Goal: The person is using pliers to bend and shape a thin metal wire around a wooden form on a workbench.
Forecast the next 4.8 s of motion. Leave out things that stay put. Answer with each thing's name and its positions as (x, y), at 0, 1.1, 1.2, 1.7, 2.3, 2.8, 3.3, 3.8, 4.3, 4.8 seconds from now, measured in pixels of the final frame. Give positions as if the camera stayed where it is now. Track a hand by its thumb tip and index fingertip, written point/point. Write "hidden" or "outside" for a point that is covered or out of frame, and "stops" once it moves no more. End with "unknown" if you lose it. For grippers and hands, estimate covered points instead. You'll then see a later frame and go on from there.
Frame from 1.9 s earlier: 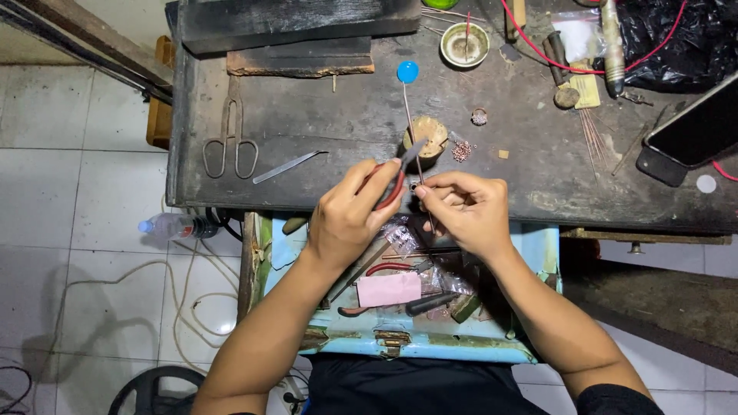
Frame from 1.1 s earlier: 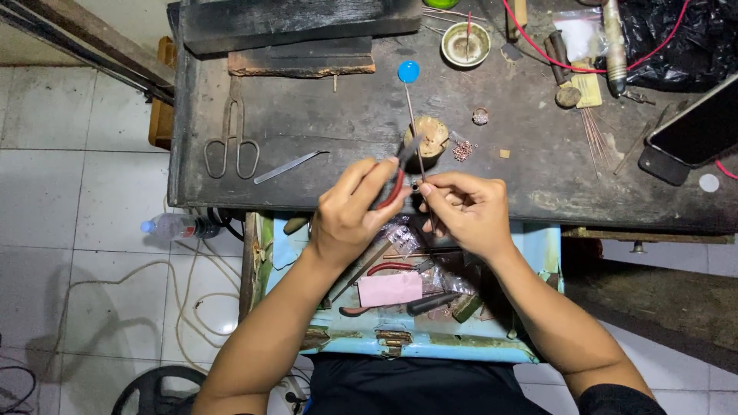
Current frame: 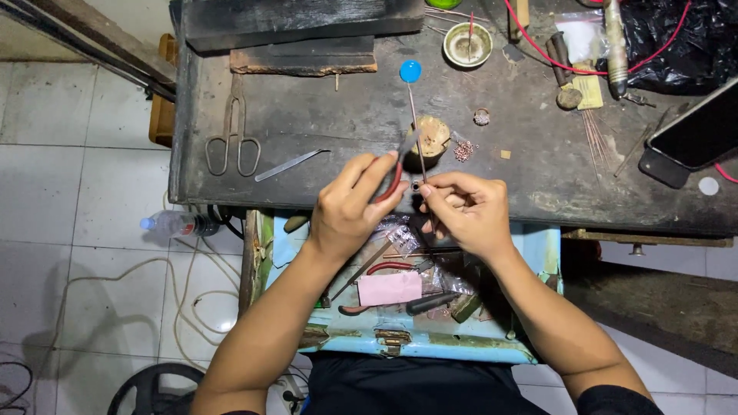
red-handled pliers: (395, 161) (343, 186) (343, 187) (324, 172) (355, 181) (398, 170) stops
thin copper wire rod: (420, 154) (396, 212) (396, 212) (374, 198) (411, 165) (419, 161) (416, 158) stops
left hand: (404, 181)/(396, 158) (390, 215)/(369, 194) (389, 213)/(369, 193) (370, 191)/(351, 176) (373, 187)/(363, 168) (393, 181)/(410, 157) (394, 190)/(397, 165) stops
right hand: (429, 190)/(425, 187) (418, 259)/(410, 260) (419, 259)/(409, 260) (406, 268)/(398, 259) (415, 218)/(411, 205) (420, 209)/(415, 199) stops

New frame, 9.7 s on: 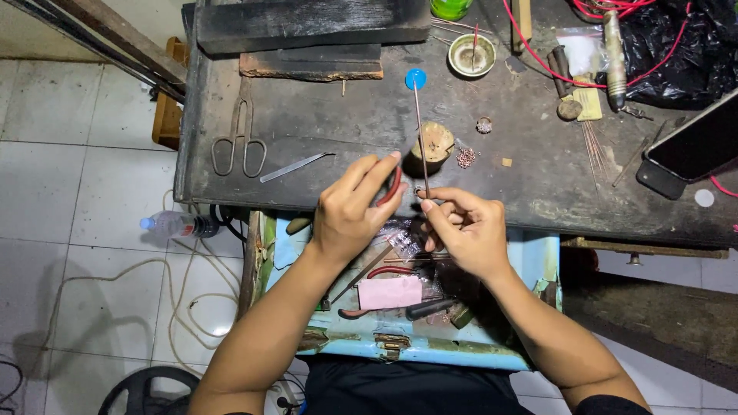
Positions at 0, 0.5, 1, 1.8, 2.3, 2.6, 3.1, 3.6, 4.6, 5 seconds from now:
red-handled pliers: (394, 164) (398, 164) (385, 170) (385, 188) (389, 194) (388, 193) (388, 191) (348, 174) (386, 180) (409, 181)
thin copper wire rod: (423, 157) (426, 157) (422, 159) (404, 185) (408, 183) (408, 184) (406, 187) (412, 213) (429, 170) (426, 165)
left hand: (404, 184)/(401, 162) (407, 183)/(405, 161) (397, 179)/(390, 144) (403, 215)/(408, 209) (409, 214)/(413, 207) (409, 216)/(415, 209) (407, 216)/(413, 207) (367, 196)/(370, 191) (394, 203)/(418, 177) (402, 202)/(414, 170)
right hand: (429, 206)/(422, 198) (431, 205)/(423, 198) (428, 214)/(424, 203) (423, 253)/(416, 241) (426, 260)/(415, 250) (425, 262)/(417, 252) (425, 261)/(419, 253) (457, 231)/(451, 228) (431, 186)/(416, 189) (427, 191)/(420, 183)

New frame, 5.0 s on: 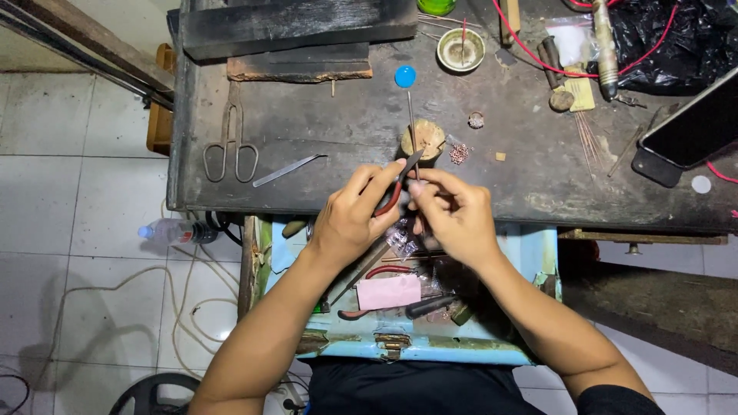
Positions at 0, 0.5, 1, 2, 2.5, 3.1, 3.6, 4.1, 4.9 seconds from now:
red-handled pliers: (399, 179) (394, 178) (392, 173) (401, 176) (400, 175) (388, 167) (390, 167) (393, 170) (399, 173)
left hand: (393, 201)/(403, 168) (394, 196)/(399, 167) (396, 193)/(397, 168) stops

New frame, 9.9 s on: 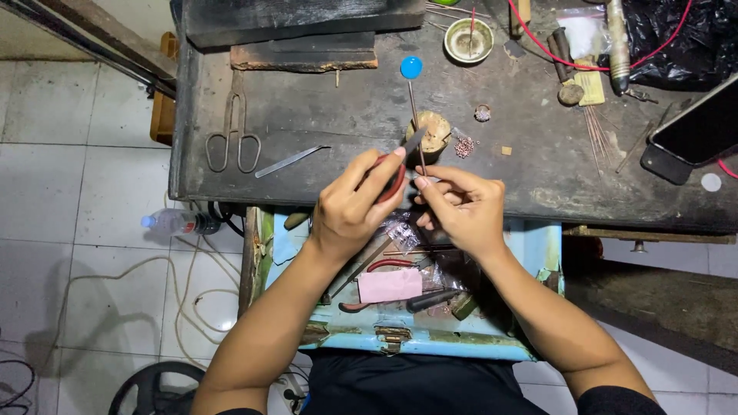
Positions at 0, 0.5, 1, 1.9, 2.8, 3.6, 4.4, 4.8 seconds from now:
thin copper wire rod: (421, 151) (422, 152) (421, 157) (422, 164) (425, 169) stops

